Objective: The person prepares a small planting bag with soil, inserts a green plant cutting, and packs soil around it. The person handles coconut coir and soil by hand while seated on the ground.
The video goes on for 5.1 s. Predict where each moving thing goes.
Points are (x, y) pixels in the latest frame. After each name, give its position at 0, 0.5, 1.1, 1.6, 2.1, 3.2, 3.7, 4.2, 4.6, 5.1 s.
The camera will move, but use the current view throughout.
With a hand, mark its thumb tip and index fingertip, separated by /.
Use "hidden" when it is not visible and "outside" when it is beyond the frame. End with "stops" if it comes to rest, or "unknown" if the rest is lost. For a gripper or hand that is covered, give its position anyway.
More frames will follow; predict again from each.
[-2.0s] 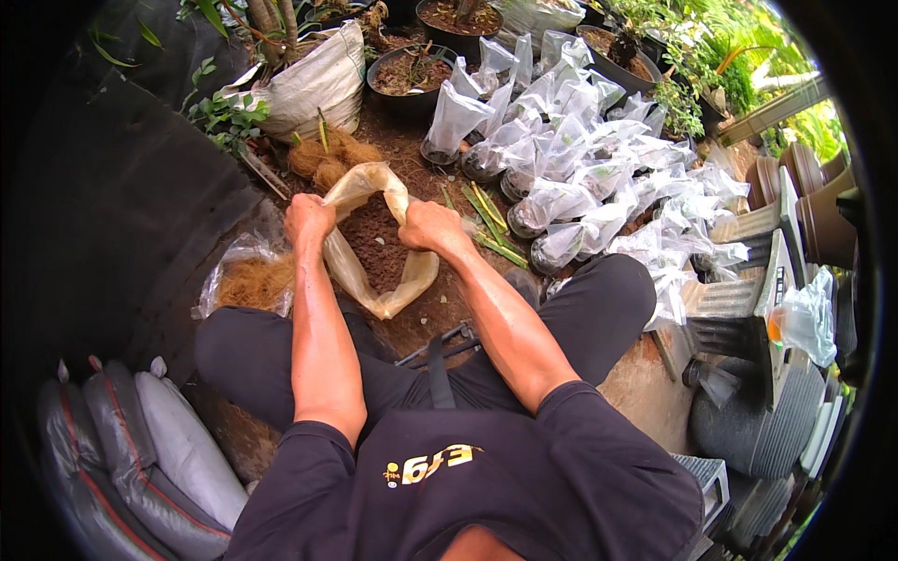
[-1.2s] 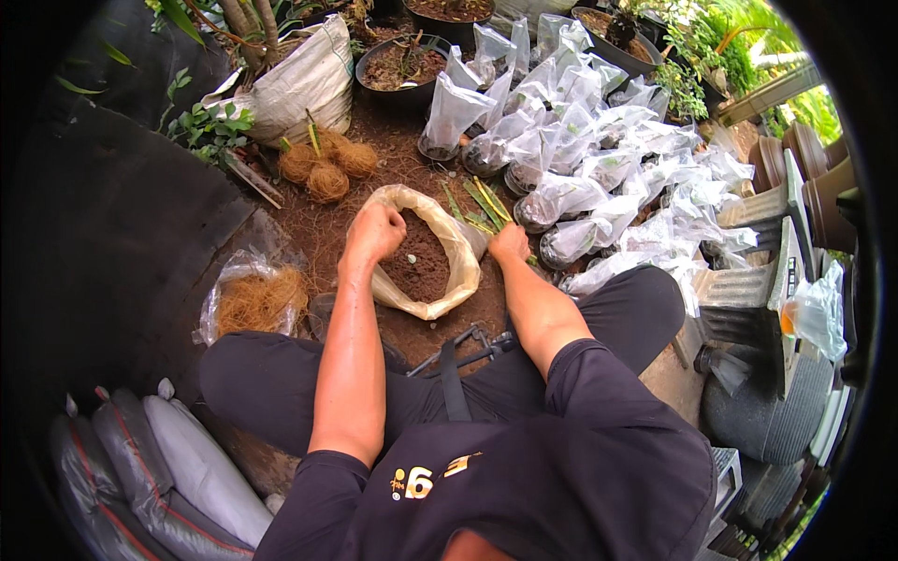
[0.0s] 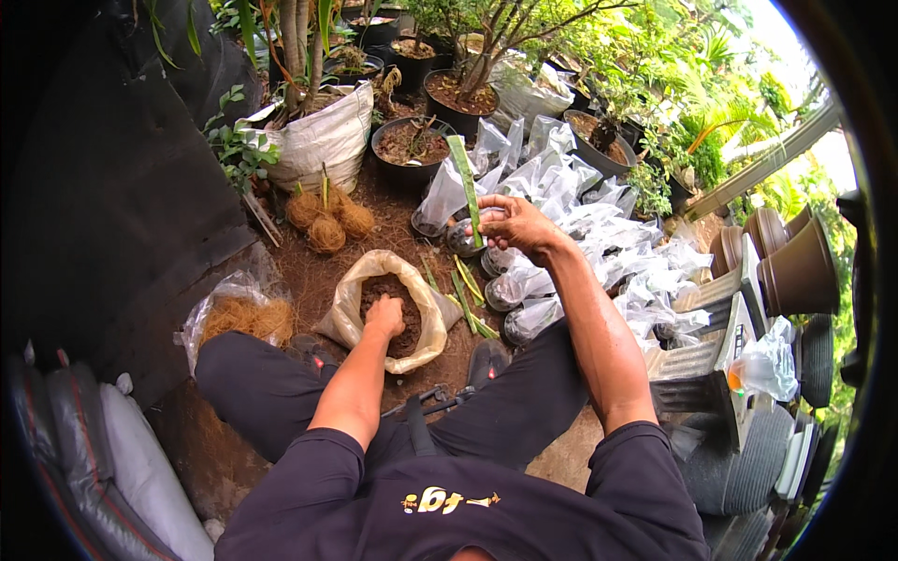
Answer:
green snake plant leaf cutting: (466, 188) (450, 181) (410, 229) (395, 251) (398, 260) (406, 248) (399, 255) (401, 257) (398, 253) (412, 293)
left hand: (395, 324)/(401, 303) (389, 322)/(392, 304) (383, 309)/(382, 299) (390, 308)/(392, 300) (393, 303)/(390, 298) (400, 310)/(397, 302) (417, 292)/(405, 283) (411, 281)/(403, 274) (409, 284)/(401, 287) (396, 322)/(385, 303)
right hand: (479, 228)/(473, 216) (428, 203)/(428, 215) (400, 244)/(402, 243) (391, 257)/(395, 253) (396, 266)/(404, 260) (405, 253)/(413, 249) (397, 262)/(407, 255) (400, 265)/(413, 259) (402, 263)/(416, 254) (403, 244)/(408, 223)

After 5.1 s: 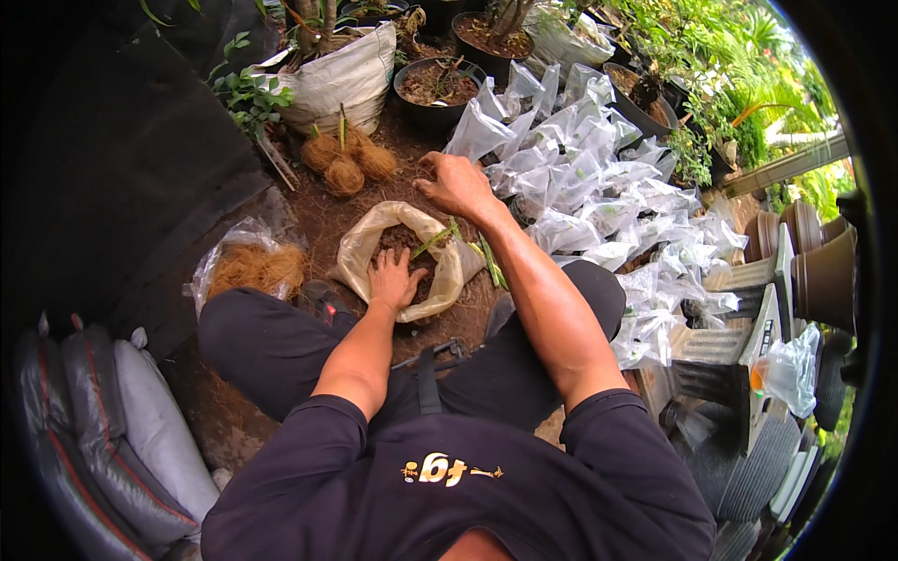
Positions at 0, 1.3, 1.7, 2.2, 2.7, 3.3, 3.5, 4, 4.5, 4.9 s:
green snake plant leaf cutting: (432, 240) (391, 218) (386, 218) (398, 219) (386, 223) (386, 215) (384, 214) (388, 212) (383, 226) (378, 222)
left hand: (414, 270)/(404, 249) (398, 252)/(391, 250) (399, 243)/(388, 246) (398, 235)/(398, 249) (396, 239)/(395, 251) (399, 248)/(395, 249) (399, 246)/(385, 247) (395, 246)/(384, 248) (394, 262)/(389, 259) (397, 251)/(394, 256)
right hand: (421, 187)/(428, 166) (415, 276)/(416, 268) (404, 235)/(401, 242) (408, 240)/(404, 254) (398, 251)/(403, 248) (415, 272)/(415, 256) (419, 274)/(418, 256) (413, 274)/(406, 251) (416, 269)/(409, 258) (410, 247)/(412, 249)

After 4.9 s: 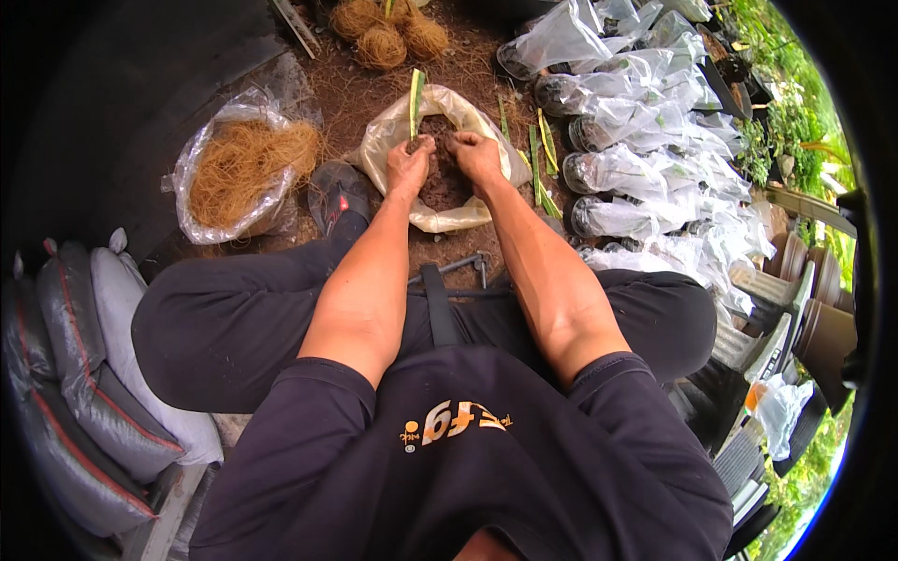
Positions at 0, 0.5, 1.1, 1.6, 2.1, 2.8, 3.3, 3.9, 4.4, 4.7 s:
green snake plant leaf cutting: (415, 105) (416, 99) (404, 104) (419, 99) (453, 102) (451, 95) (452, 101) (459, 107) (399, 96) (406, 94)
left hand: (433, 142)/(427, 146) (437, 132)/(428, 143) (422, 131)/(419, 142) (431, 128)/(416, 129) (438, 139)/(424, 134) (444, 157)/(423, 138) (442, 149)/(426, 137) (448, 147)/(438, 138) (423, 128)/(419, 129) (444, 125)/(424, 133)
right hand: (449, 141)/(450, 142) (458, 141)/(450, 151) (443, 146)/(446, 130) (446, 155)/(446, 141) (439, 120)/(439, 119) (446, 107)/(452, 107) (444, 123)/(453, 118) (446, 124)/(451, 126) (436, 183)/(436, 168) (447, 126)/(437, 129)

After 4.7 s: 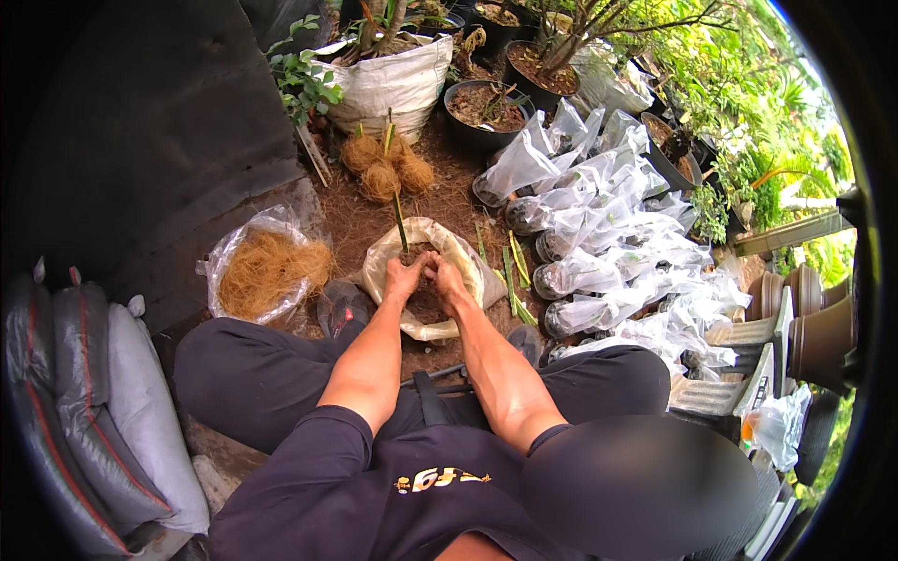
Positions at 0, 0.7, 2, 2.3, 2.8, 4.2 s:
green snake plant leaf cutting: (400, 224) (436, 232) (405, 217) (385, 218) (383, 226) (429, 217)
right hand: (433, 252)/(426, 255) (415, 261)/(415, 259) (439, 243)/(446, 232) (419, 289)/(424, 273) (431, 251)/(426, 249) (420, 237)/(416, 238)

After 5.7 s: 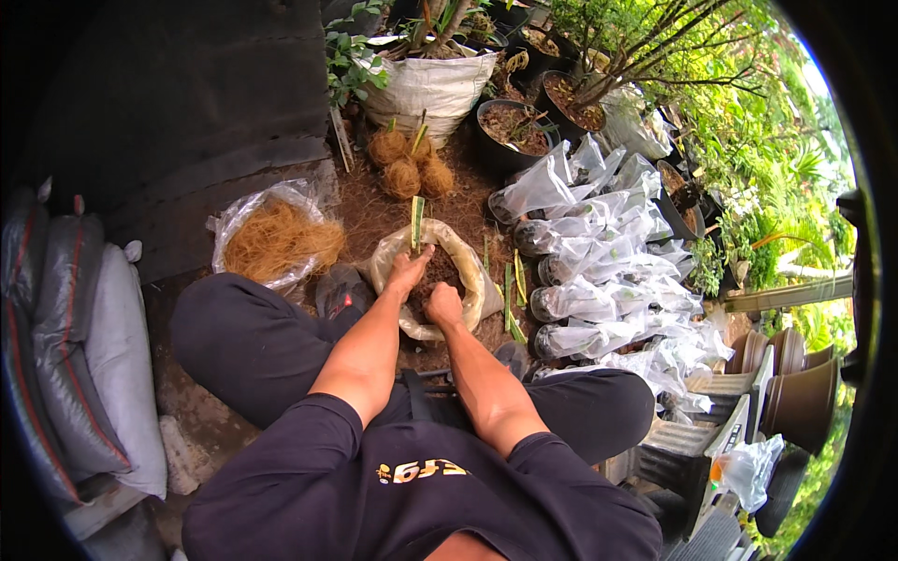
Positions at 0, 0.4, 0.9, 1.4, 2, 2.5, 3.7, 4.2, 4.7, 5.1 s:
green snake plant leaf cutting: (417, 224) (407, 224) (449, 224) (450, 224) (459, 224) (427, 216) (411, 222) (414, 224) stops
left hand: (428, 248)/(418, 261) (430, 249)/(415, 256) (439, 242)/(442, 248) (443, 245)/(450, 261) (444, 236)/(433, 254) (433, 234)/(434, 247) (427, 254)/(419, 255) (428, 251)/(418, 261) (431, 244)/(436, 249) (447, 249)/(446, 258)
right hand: (428, 297)/(430, 292) (434, 270)/(436, 249) (441, 252)/(441, 260) (450, 254)/(453, 245) (444, 240)/(430, 242) (440, 243)/(431, 258) (423, 306)/(424, 301) (441, 270)/(446, 259) (436, 255)/(434, 254) (447, 257)/(453, 248)

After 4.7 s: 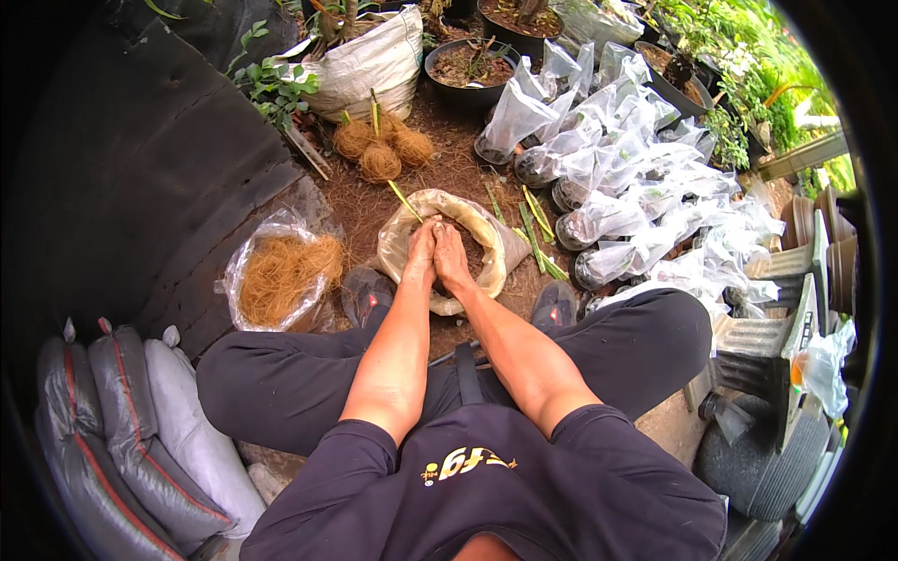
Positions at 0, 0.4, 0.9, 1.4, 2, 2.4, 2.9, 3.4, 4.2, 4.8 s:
green snake plant leaf cutting: (407, 202) (414, 204) (447, 186) (433, 190) (434, 205) (433, 178) (420, 193) (406, 203) (406, 183) (418, 200)
left hand: (432, 214)/(441, 216) (448, 214)/(453, 222) (438, 206)/(448, 217) (449, 210)/(453, 219) (444, 226)/(442, 238) (429, 198)/(443, 210) (437, 206)/(445, 212) (423, 206)/(434, 210) (422, 206)/(430, 209) (441, 217)/(439, 223)
right hand: (439, 224)/(439, 224) (453, 221)/(457, 210) (455, 214)/(455, 218) (454, 216)/(453, 210) (432, 215)/(428, 224) (442, 214)/(447, 211) (449, 214)/(455, 206) (454, 205)/(447, 202) (437, 273)/(435, 264) (455, 236)/(456, 212)

